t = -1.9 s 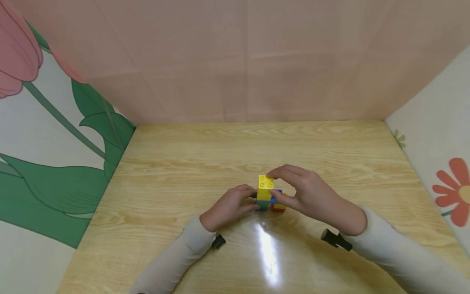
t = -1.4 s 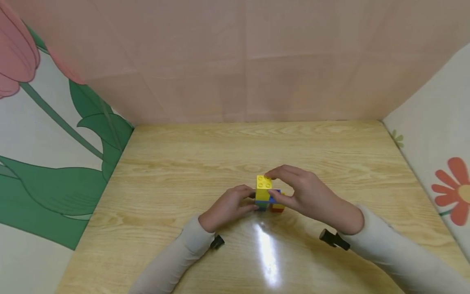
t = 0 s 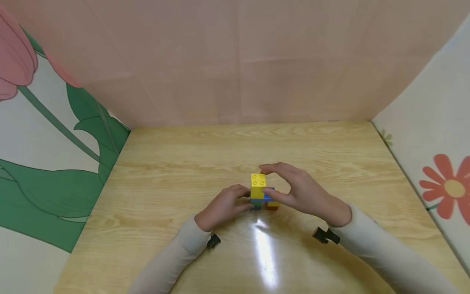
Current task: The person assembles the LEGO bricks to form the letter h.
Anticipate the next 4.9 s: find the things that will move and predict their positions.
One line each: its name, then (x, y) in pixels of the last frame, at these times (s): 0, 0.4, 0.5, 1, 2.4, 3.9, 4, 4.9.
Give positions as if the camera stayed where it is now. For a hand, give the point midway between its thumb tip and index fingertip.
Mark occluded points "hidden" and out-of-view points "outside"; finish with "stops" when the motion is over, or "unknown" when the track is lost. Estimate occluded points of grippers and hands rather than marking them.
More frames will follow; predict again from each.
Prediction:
yellow, blue and green LEGO assembly: (258, 194) (258, 194) (258, 194) (258, 194) (256, 183) stops
small yellow and red LEGO stack: (272, 204) (272, 204) (272, 204) (272, 204) (270, 197) (268, 194) (268, 194) (272, 195)
left hand: (262, 200) (254, 195) (254, 196) (259, 202) (260, 189) (261, 184) stops
right hand: (273, 180) (293, 181) (293, 187) (290, 202) (285, 188) (280, 183) (279, 183) (280, 187)

